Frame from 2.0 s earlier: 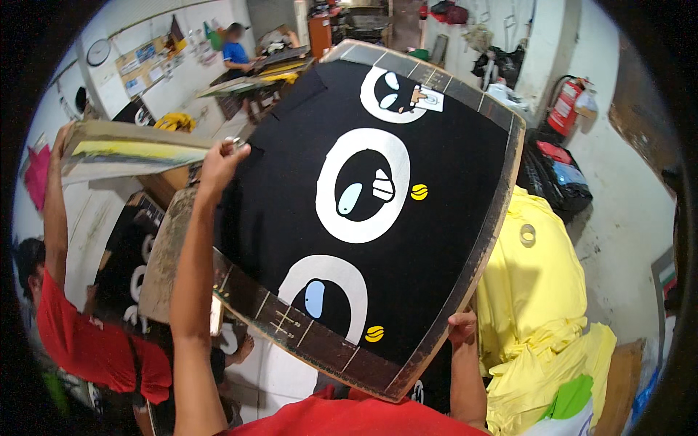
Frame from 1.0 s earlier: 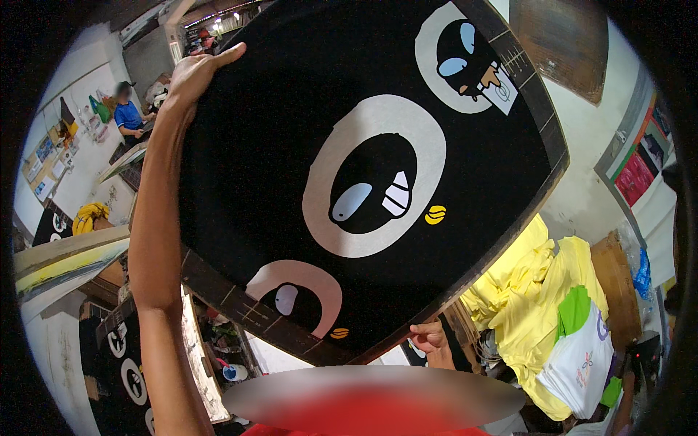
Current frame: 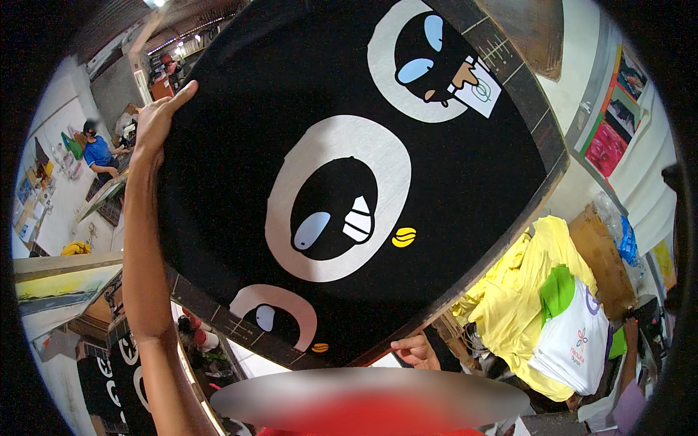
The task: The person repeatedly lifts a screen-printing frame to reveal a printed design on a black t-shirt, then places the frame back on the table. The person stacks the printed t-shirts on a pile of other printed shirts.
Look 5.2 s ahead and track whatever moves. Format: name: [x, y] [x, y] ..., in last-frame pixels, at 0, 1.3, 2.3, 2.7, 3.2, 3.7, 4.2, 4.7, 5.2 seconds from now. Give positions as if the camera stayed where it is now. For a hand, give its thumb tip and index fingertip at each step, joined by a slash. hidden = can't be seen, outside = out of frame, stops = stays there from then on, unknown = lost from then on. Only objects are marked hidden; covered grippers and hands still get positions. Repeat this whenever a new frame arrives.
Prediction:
board with printed black t-shirt: [344, 196] [345, 189] [346, 221] [318, 275] [328, 292] [373, 310] [368, 282] [351, 248] [346, 234]
left hand: [192, 83]/[188, 104] [165, 87]/[166, 103] [228, 134]/[204, 141] [317, 234]/[280, 218] [321, 258]/[298, 241] [316, 331]/[308, 327] [317, 384]/[316, 388] [333, 388]/[333, 393] [331, 386]/[338, 389]
right hand: [395, 347]/[395, 319] [393, 346]/[391, 330] [458, 322]/[453, 279] [390, 236]/[375, 210] [363, 282]/[362, 271] [384, 303]/[385, 294] [373, 267]/[377, 262] [354, 232]/[358, 227] [346, 219]/[350, 217]

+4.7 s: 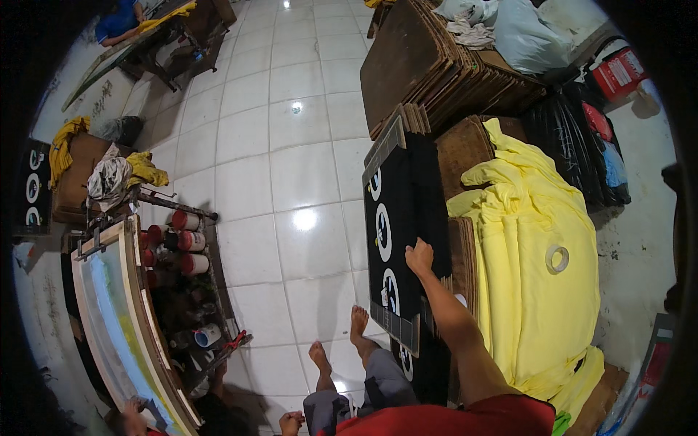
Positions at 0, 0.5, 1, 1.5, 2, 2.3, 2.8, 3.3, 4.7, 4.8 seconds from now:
board with printed black t-shirt: [393, 231] [395, 202] [393, 196] [394, 195] [398, 213] stops
left hand: [299, 412]/[298, 413] [298, 413]/[304, 417] [291, 408]/[296, 412] [286, 398]/[290, 400] [258, 369]/[258, 370] [255, 381]/[255, 384] [255, 377]/[257, 379] [285, 396]/[285, 399] [272, 406]/[274, 408] [278, 410]/[278, 412]
right hand: [410, 248]/[419, 239] [408, 215]/[414, 212] [408, 211]/[414, 207] [408, 213]/[420, 206] [365, 360]/[372, 358] [366, 381]/[371, 383] [361, 380]/[365, 377] [397, 397]/[398, 399] [382, 387]/[381, 388] [384, 383]/[383, 382]

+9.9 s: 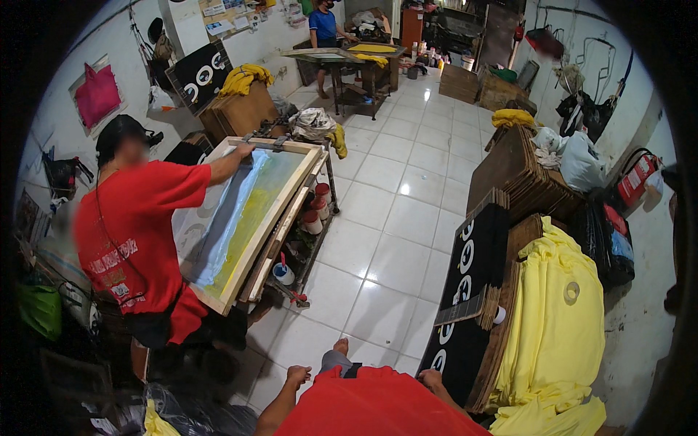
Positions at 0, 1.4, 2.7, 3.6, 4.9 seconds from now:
board with printed black t-shirt: hidden hidden [239, 204] [235, 188] [504, 308]
left hand: [311, 369]/[309, 372] [319, 365]/[317, 369] [238, 288]/[240, 293] [234, 271]/[232, 274] [466, 124]/[438, 131]
right hand: [423, 374]/[419, 375] [430, 368]/[427, 369] [374, 319]/[374, 317] [282, 208]/[281, 205] outside

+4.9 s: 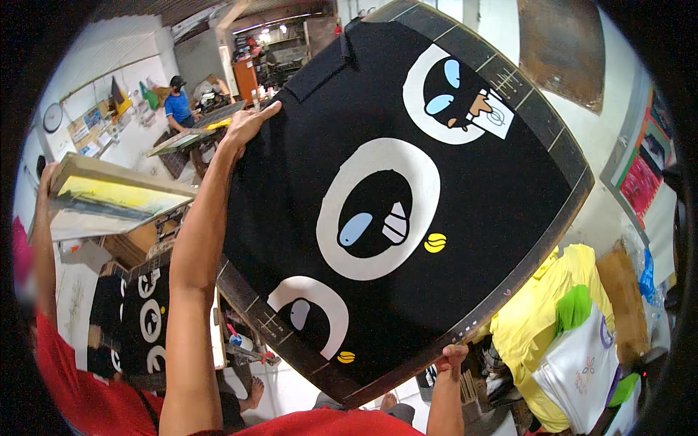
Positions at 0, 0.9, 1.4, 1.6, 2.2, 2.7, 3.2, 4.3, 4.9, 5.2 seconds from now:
board with printed black t-shirt: [376, 209] [365, 288] [380, 303] [403, 327] [437, 317] [443, 306] [444, 303] [453, 290] stops
left hand: [277, 108]/[267, 123] [400, 318]/[392, 297] [395, 316]/[396, 299] [370, 341]/[368, 328] [327, 410]/[319, 410] [326, 397]/[322, 398] [331, 391]/[325, 392] [351, 374]/[347, 376] [353, 370]/[350, 372] [348, 380]/[346, 383]
right hand: [446, 351]/[447, 329] [418, 329]/[425, 310] [406, 328]/[409, 326] [418, 334]/[417, 332] [444, 331]/[446, 329] [452, 323]/[454, 321] [454, 319]/[456, 316] [461, 368]/[465, 366] [458, 347]/[463, 342] [465, 330]/[467, 325]

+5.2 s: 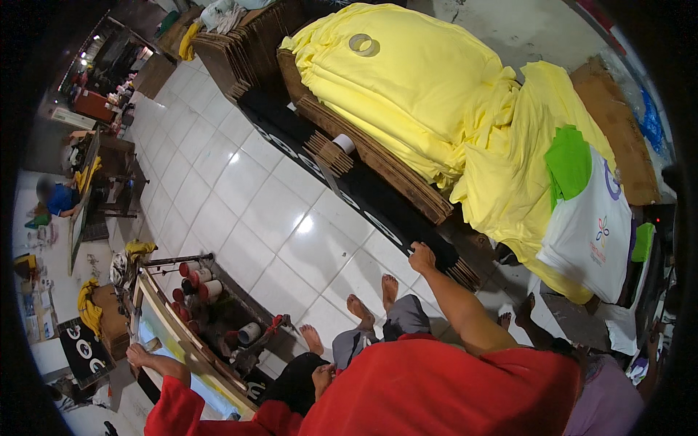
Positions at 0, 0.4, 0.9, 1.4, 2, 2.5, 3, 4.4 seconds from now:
left hand: [331, 364]/[331, 367] [333, 358]/[334, 360] [330, 345]/[331, 347] [310, 325]/[311, 329] [326, 311]/[331, 311] [326, 292]/[329, 294] [329, 298]/[329, 301] [322, 302]/[324, 304]
right hand: [414, 257]/[413, 249] [403, 272]/[404, 263] [407, 262]/[408, 257] [393, 178]/[399, 164] [424, 160]/[431, 139] [423, 160]/[430, 137] [422, 156]/[430, 136] [410, 158]/[421, 137]

